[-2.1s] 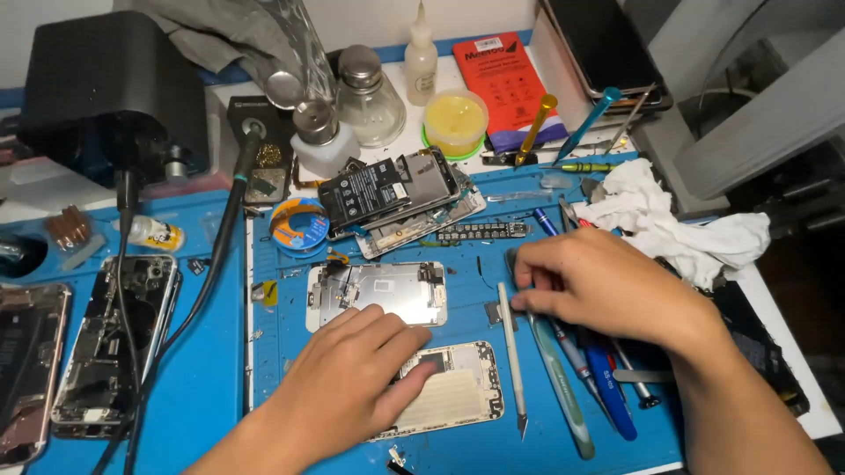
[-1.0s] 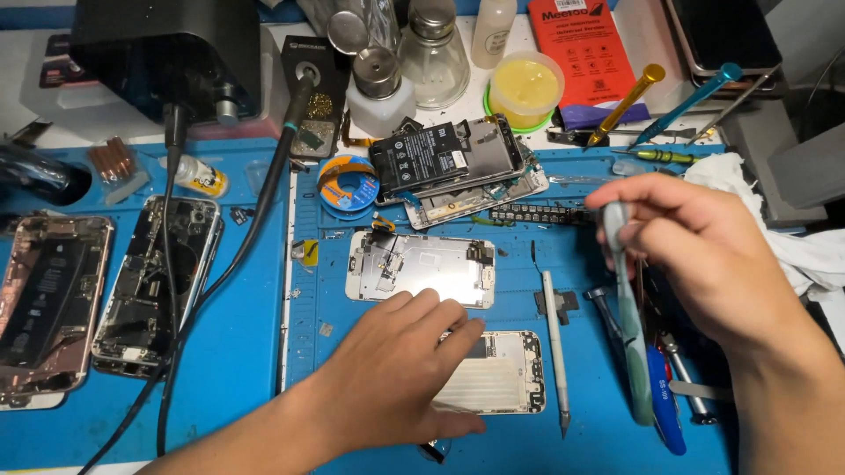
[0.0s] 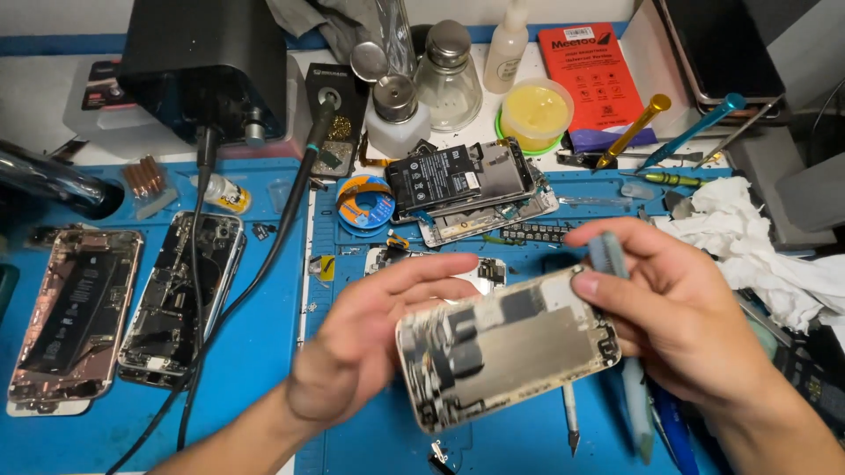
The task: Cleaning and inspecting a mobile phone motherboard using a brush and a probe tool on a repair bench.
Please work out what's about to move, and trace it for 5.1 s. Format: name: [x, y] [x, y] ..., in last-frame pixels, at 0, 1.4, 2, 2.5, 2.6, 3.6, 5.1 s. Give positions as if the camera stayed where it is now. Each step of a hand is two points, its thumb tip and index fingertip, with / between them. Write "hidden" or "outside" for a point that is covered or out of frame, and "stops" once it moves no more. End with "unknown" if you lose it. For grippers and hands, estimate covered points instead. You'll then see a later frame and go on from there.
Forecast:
opened gold phone chassis with motherboard: [508, 348] [431, 285] [439, 288] [438, 282] [435, 283] [423, 296] [429, 291]
green and white toothbrush: [630, 354] [548, 330] [505, 342] [506, 344] [507, 358] [585, 394] [585, 394]
flat metal spudger probe: hidden [633, 266] [633, 266] [633, 266] [633, 266] [633, 266] [704, 230]
left hand: [393, 321]/[470, 264] [454, 325]/[471, 307] [460, 333]/[487, 304] [460, 326]/[481, 285] [456, 324]/[437, 228] [470, 337]/[463, 265] [467, 346]/[468, 307]
right hand: [579, 283]/[564, 245] [565, 338]/[525, 274] [542, 371]/[515, 329] [530, 375]/[519, 342] [525, 382]/[504, 344] [536, 354]/[567, 349] [693, 289]/[678, 219]

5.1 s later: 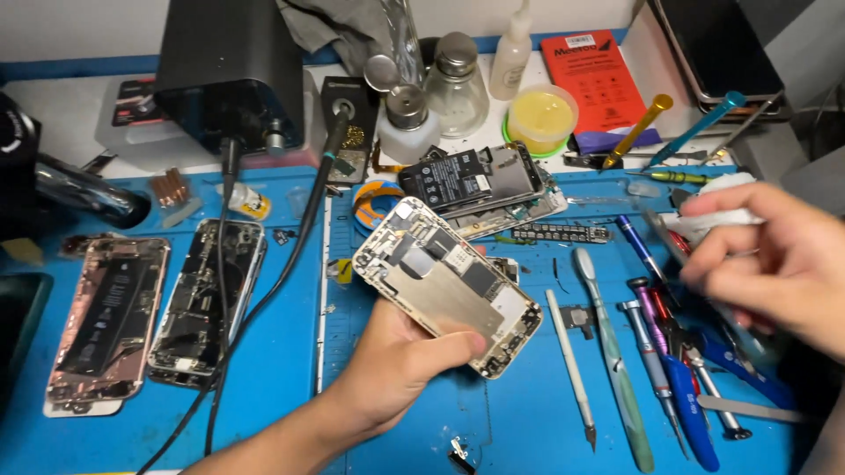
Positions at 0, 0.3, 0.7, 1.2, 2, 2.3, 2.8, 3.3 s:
opened gold phone chassis with motherboard: [448, 288] [456, 286] [459, 290] stops
flat metal spudger probe: [713, 220] [656, 249] [641, 284] [644, 296] [652, 309] [654, 314] [656, 338] [643, 335]
left hand: [486, 340]/[486, 302] [487, 334]/[497, 307] [489, 336]/[506, 309] [494, 339]/[510, 311] [493, 336]/[511, 310] [492, 337]/[509, 315] [495, 337]/[513, 310] [495, 340]/[511, 307]
right hand: [706, 283]/[687, 215] [634, 292]/[625, 207] [578, 317]/[590, 306] [562, 328]/[564, 315] [558, 331]/[568, 323] [561, 330]/[572, 322] [552, 344]/[551, 341] [554, 342]/[557, 342]

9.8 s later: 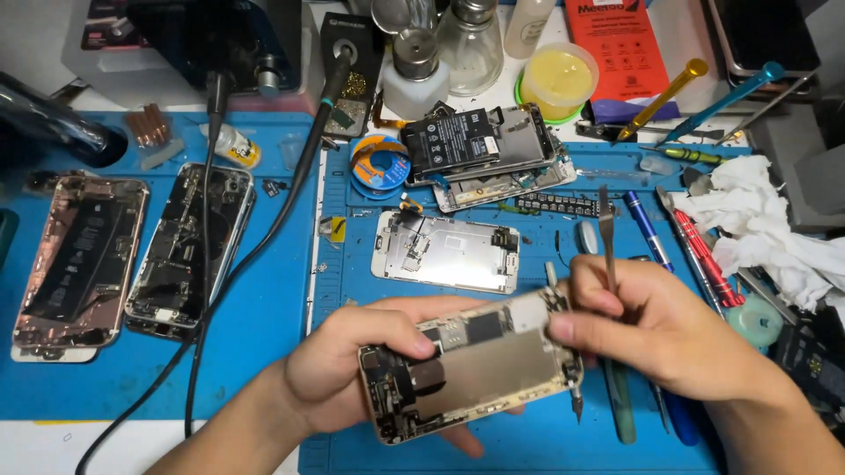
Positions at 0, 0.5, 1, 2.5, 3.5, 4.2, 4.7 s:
opened gold phone chassis with motherboard: [470, 367] [484, 322] [496, 320] [478, 323] [477, 329] [479, 332] [482, 334]
flat metal spudger probe: [610, 270] [703, 243] [697, 267] [671, 298] [653, 303] [656, 301] [654, 282]
left hand: [430, 345]/[521, 313] [461, 331]/[502, 264] [500, 333]/[514, 266] [488, 320]/[512, 284] [485, 329]/[511, 294] [483, 331]/[515, 297] [483, 331]/[515, 300]
right hand: [558, 319]/[623, 314] [763, 217]/[654, 243] [581, 294]/[615, 288] [547, 299]/[563, 294] [535, 302]/[546, 298] [544, 298]/[550, 293] [538, 291]/[553, 281]

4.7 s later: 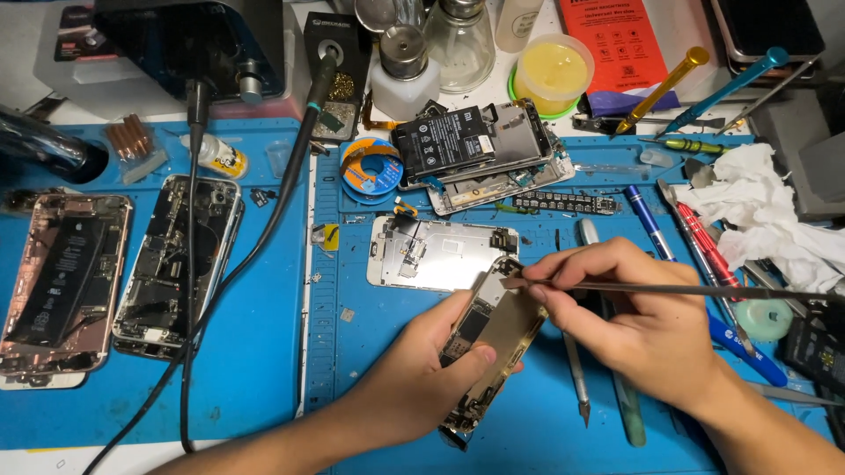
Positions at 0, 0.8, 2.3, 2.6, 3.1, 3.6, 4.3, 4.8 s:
flat metal spudger probe: [667, 289] [661, 292] [648, 324] [657, 318] [653, 324] [626, 310] [683, 275] [657, 301]
left hand: [488, 343]/[521, 308] [497, 344]/[526, 319] [500, 350]/[528, 319] [501, 352]/[529, 325] [496, 354]/[525, 332] [500, 353]/[522, 341] [497, 352]/[527, 333] [497, 353]/[526, 328]
right hand: [544, 300]/[560, 289] [534, 312]/[546, 297] [530, 314]/[539, 306] [536, 312]/[546, 304] [538, 314]/[542, 308] [533, 315]/[542, 289] [543, 294]/[560, 282] [527, 319]/[541, 306]

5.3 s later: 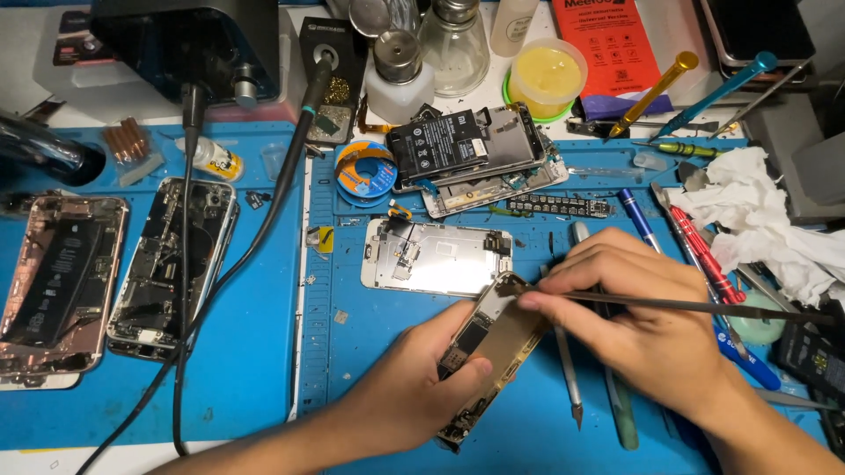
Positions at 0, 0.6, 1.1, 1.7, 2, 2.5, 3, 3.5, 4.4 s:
flat metal spudger probe: [667, 305] [633, 323] [636, 323] [629, 326] [640, 318] [659, 307] [676, 341] [657, 372] [648, 364]
right hand: [522, 303]/[540, 296] [508, 317]/[526, 305] [511, 320]/[526, 306] [509, 320]/[519, 308] [513, 318]/[529, 303] [533, 314]/[553, 305] [542, 343]/[577, 331] [522, 327]/[556, 322] [519, 331]/[536, 319]

